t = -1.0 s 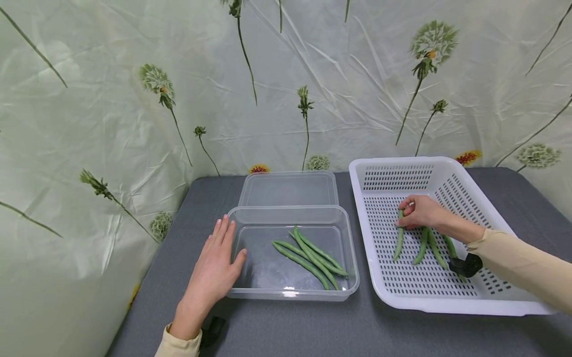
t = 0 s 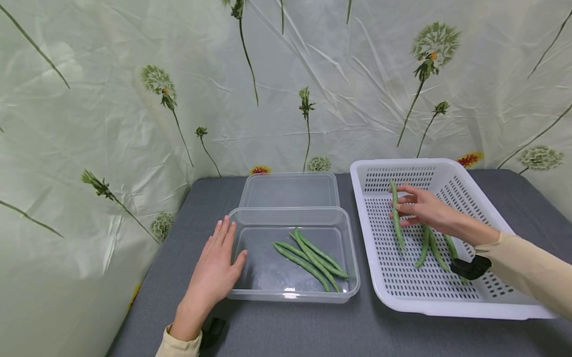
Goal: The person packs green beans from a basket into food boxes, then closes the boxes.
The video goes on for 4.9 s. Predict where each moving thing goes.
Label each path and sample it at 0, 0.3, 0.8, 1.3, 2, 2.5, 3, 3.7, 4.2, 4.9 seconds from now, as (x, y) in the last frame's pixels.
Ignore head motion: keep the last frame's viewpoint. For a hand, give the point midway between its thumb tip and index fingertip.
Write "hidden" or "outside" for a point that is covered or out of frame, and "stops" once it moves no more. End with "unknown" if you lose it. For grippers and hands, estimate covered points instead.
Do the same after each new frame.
green bean: (396, 215) (393, 210) (383, 205) (361, 213) (330, 239) (305, 263) stops
right hand: (392, 197) (389, 192) (377, 191) (352, 197) (318, 231) (313, 242) (342, 220) (397, 206) (418, 214) (425, 216)

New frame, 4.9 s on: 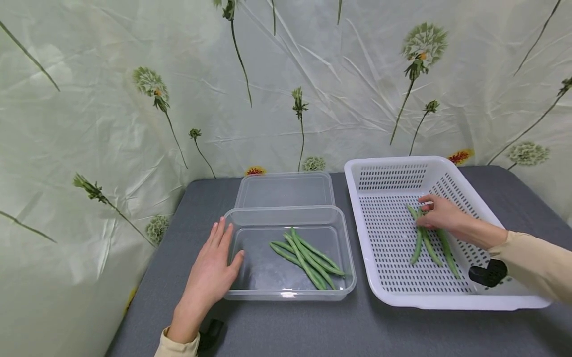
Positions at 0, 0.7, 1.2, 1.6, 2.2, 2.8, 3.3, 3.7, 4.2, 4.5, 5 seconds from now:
green bean: (419, 237) (412, 231) (407, 230) (403, 224) (398, 213) (383, 209) (369, 206) (349, 211) (326, 228) (322, 239) (309, 261)
right hand: (418, 213) (407, 215) (396, 210) (398, 202) (393, 197) (380, 193) (361, 191) (338, 195) (312, 214) (307, 227) (306, 235)

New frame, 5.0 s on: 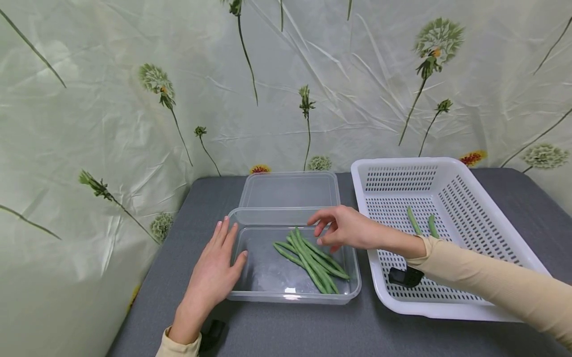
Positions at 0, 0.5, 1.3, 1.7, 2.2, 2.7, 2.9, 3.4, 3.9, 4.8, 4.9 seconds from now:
green bean: (418, 231) (418, 231) (418, 231) (418, 231) (418, 231) (418, 231) (418, 231) (429, 242) (425, 238) (402, 223) (399, 221)
right hand: (311, 237) (322, 222) (375, 197) (393, 200) (403, 204) (410, 212) (411, 215) (411, 222) (406, 216) (393, 201) (391, 199)

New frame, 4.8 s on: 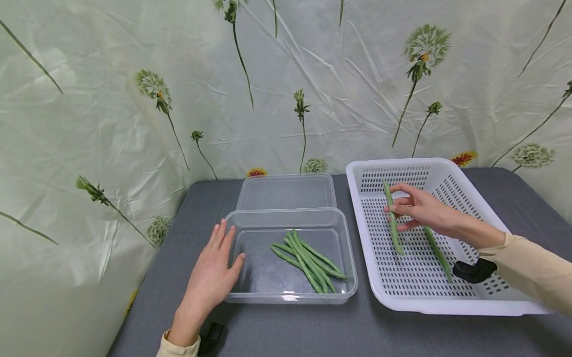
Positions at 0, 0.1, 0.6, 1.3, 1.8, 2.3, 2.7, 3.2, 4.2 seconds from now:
green bean: (393, 219) (390, 217) (384, 213) (365, 211) (354, 209) (334, 216) (320, 233) (288, 277) (288, 277)
right hand: (387, 201) (385, 199) (377, 195) (356, 193) (345, 191) (325, 201) (309, 220) (307, 233) (344, 210)

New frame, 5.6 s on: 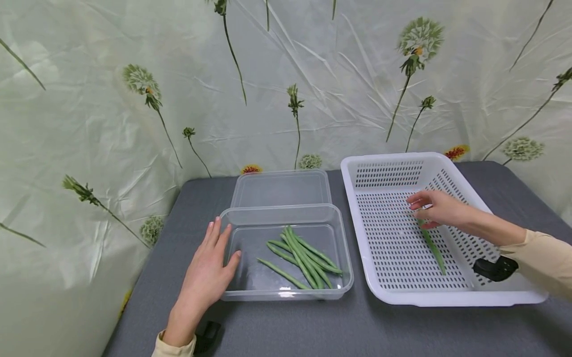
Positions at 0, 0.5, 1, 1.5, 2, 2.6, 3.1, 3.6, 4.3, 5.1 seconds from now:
green bean: (431, 243) (431, 243) (431, 242) (425, 237) (401, 225) (387, 211) (374, 208) (359, 204) (325, 210) (312, 235)
right hand: (409, 209) (420, 216) (421, 221) (409, 222) (392, 208) (380, 201) (366, 195) (351, 191) (315, 199) (295, 226)

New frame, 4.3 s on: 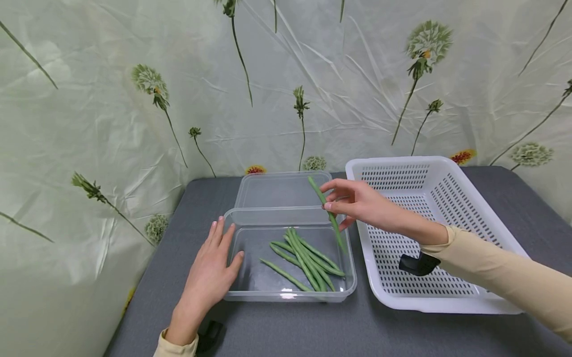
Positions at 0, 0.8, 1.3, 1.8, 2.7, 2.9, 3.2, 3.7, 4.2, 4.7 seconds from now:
green bean: (330, 212) (316, 236) (310, 253) stops
right hand: (320, 201) (300, 228) (311, 222) (325, 201) (324, 161) (325, 158) (327, 159) (318, 165) (310, 173) (311, 181)

